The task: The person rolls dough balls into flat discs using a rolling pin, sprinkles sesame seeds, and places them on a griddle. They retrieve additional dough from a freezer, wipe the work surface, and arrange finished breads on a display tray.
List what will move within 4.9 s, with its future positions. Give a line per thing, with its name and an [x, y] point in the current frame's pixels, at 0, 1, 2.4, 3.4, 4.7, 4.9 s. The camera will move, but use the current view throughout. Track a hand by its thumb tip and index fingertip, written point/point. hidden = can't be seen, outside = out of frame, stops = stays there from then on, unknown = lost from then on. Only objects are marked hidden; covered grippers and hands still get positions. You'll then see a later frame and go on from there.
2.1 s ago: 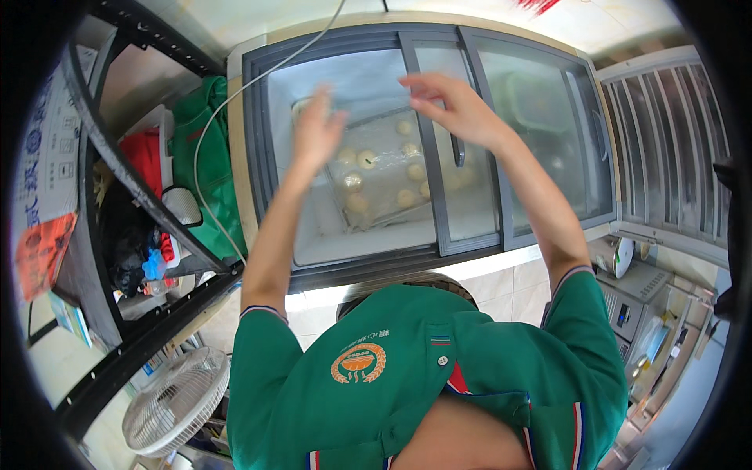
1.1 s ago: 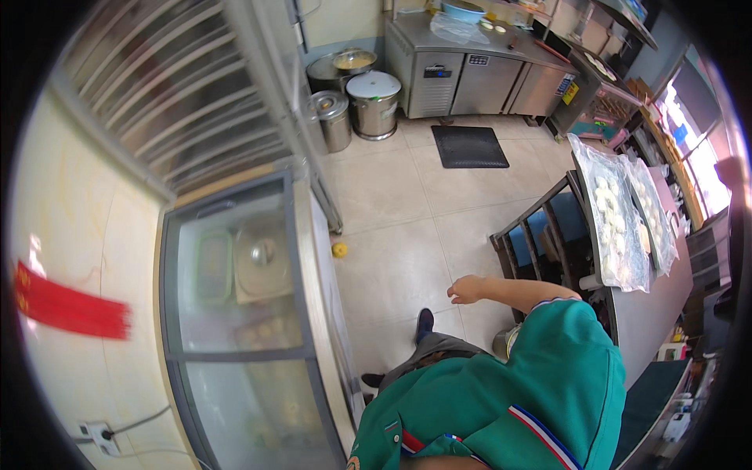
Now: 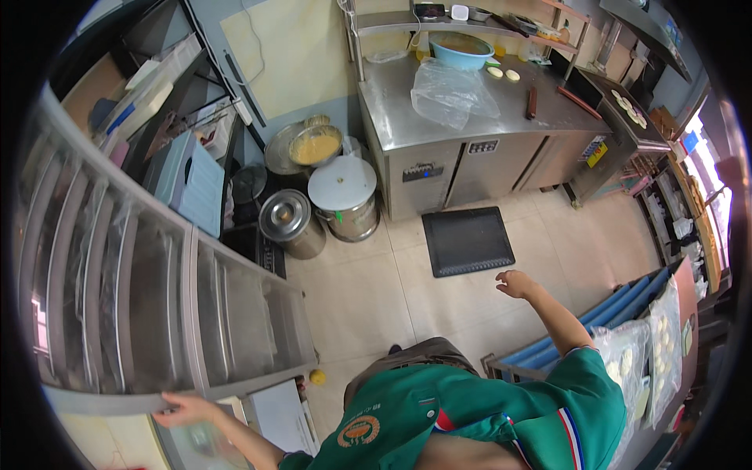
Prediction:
metal-framed glass cabinet door: [112, 270] [255, 105] [280, 57] stops
small clear plastic bag: [385, 55] [385, 55] [385, 55] [385, 55] [488, 120] [543, 162]
left hand: [159, 393]/[153, 410] [388, 182]/[345, 164] [126, 312]/[125, 312] [384, 204]/[379, 196] [488, 110]/[488, 112] [513, 128]/[517, 128]
right hand: [496, 287]/[497, 279] [441, 117]/[438, 108] [348, 100]/[346, 104] [458, 121]/[455, 111] [491, 113]/[490, 113] [545, 181]/[542, 180]

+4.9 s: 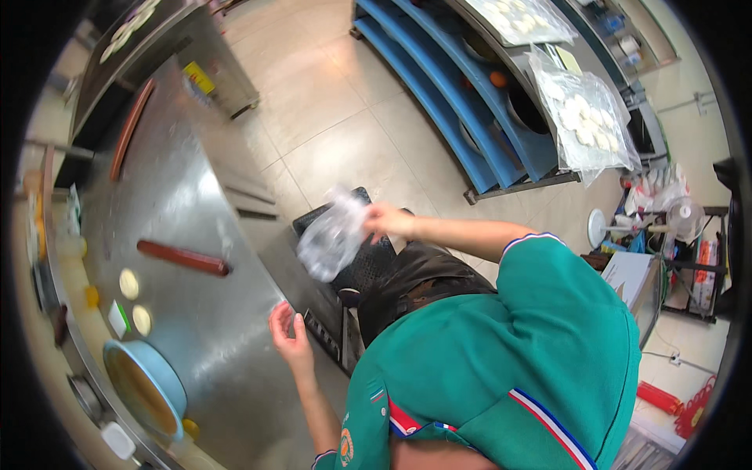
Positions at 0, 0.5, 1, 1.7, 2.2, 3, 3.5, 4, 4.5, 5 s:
dark brown thick rolling pin: [183, 257] [183, 257] [183, 257] [183, 257] [178, 256] [146, 231] [97, 185] [49, 338] hidden hidden
reddish-brown rolling pin: [132, 128] [132, 128] [132, 128] [132, 128] [132, 128] [131, 154] [97, 181] [63, 331] hidden hidden
left hand: [296, 316]/[288, 305] [385, 241]/[374, 227] [414, 187]/[396, 149] outside [153, 419]/[140, 432] [155, 221]/[147, 240] [101, 179]/[103, 201] [53, 298]/[51, 326] outside outside
right hand: [362, 227]/[355, 227] [536, 163]/[537, 168] [356, 186]/[339, 182] [210, 222]/[200, 210] [200, 259]/[170, 237] [144, 145]/[148, 148] [120, 169]/[106, 178] [102, 279]/[52, 287] unknown

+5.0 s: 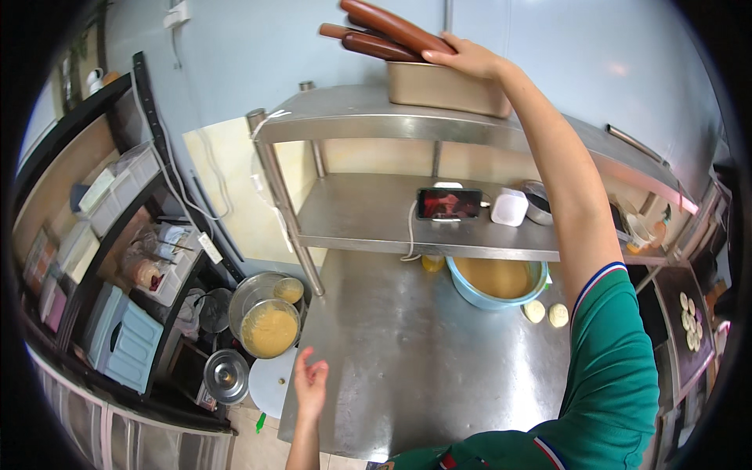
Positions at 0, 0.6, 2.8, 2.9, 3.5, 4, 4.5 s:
dark brown thick rolling pin: [394, 42] [449, 55] hidden hidden hidden hidden hidden
reddish-brown rolling pin: [399, 28] [430, 56] hidden hidden hidden hidden hidden
dark tapered rolling pin: [599, 249] [599, 249] hidden [384, 40] [364, 38] hidden hidden
left hand: [325, 365]/[309, 348] [383, 288]/[371, 264] unknown
right hand: [421, 55]/[436, 35] [575, 187]/[582, 186] [531, 453]/[542, 439] [539, 458]/[551, 444] [531, 459]/[539, 449] outside outside

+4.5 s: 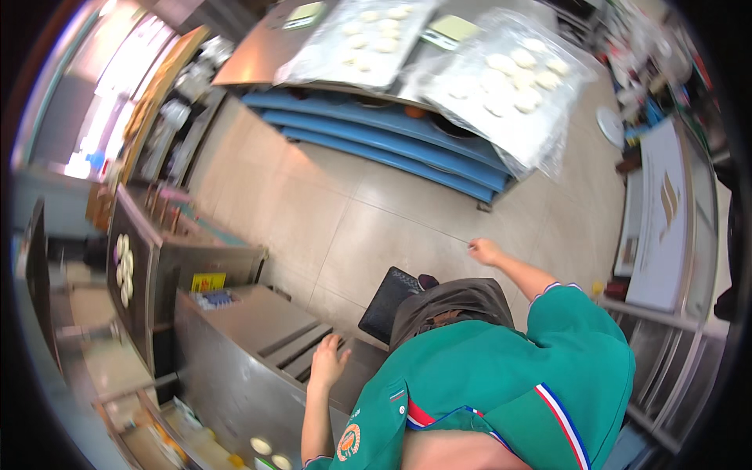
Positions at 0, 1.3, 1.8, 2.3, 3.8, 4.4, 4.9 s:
white paper roll: hidden hidden [525, 98] [590, 98] hidden hidden hidden
white paper towel piece: hidden hidden hidden hidden [486, 315] [231, 376] [210, 326]
left hand: [349, 352]/[338, 335] [557, 109]/[536, 99] [532, 104]/[516, 102] [582, 101]/[578, 106] [487, 319]/[476, 302] [423, 411]/[421, 403] [324, 436]/[322, 433]
right hand: [470, 253]/[469, 248] [585, 253]/[584, 251] [602, 147]/[599, 145] [600, 88]/[594, 89] [506, 296]/[487, 307] [253, 379]/[232, 386] [224, 340]/[210, 333]

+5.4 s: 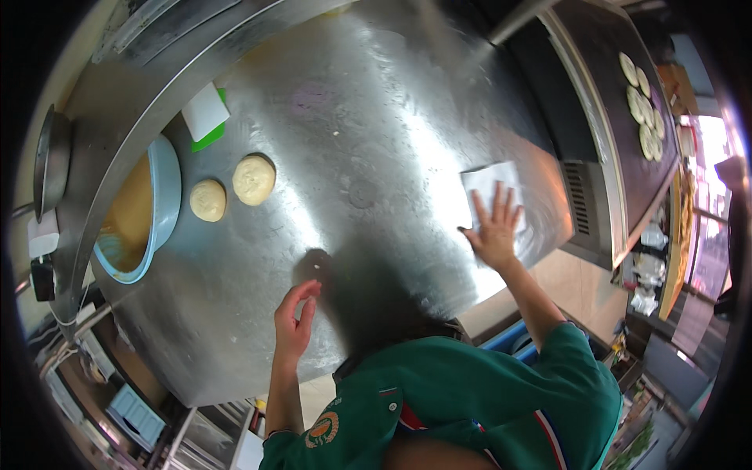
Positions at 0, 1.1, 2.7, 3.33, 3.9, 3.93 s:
white paper towel piece: [493, 195] [448, 131] [355, 219] [464, 242] [400, 184] [418, 197]
left hand: [308, 299]/[311, 286] [327, 305]/[325, 288] [322, 315]/[323, 305] [323, 348]/[321, 338] [253, 363]/[252, 354] [250, 365]/[249, 355]
right hand: [453, 228]/[471, 189] [458, 130]/[449, 113] [399, 230]/[407, 179] [425, 288]/[453, 238] [365, 210]/[397, 175] [372, 219]/[407, 186]

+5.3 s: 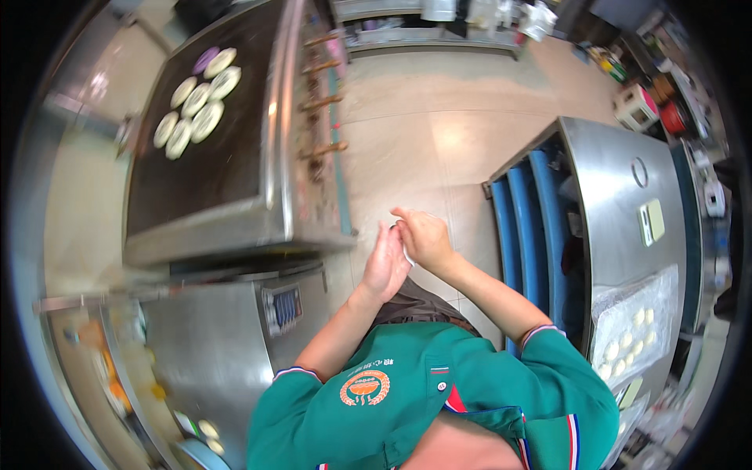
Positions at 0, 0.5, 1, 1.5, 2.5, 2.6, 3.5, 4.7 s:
white paper towel piece: [397, 228] [478, 85] hidden hidden hidden hidden hidden hidden
left hand: [377, 221]/[410, 214] [464, 58]/[494, 89] [381, 89]/[370, 92] [490, 30]/[484, 32] [595, 62]/[593, 62] [616, 70]/[614, 70] [576, 73]/[572, 78] [636, 159]/[638, 163]
right hand: [391, 226]/[391, 217] [479, 86]/[479, 78] [546, 41]/[548, 51] [582, 49]/[585, 44] [654, 101]/[653, 103] [657, 107]/[655, 109] [626, 51]/[627, 56] [558, 36]/[553, 37]

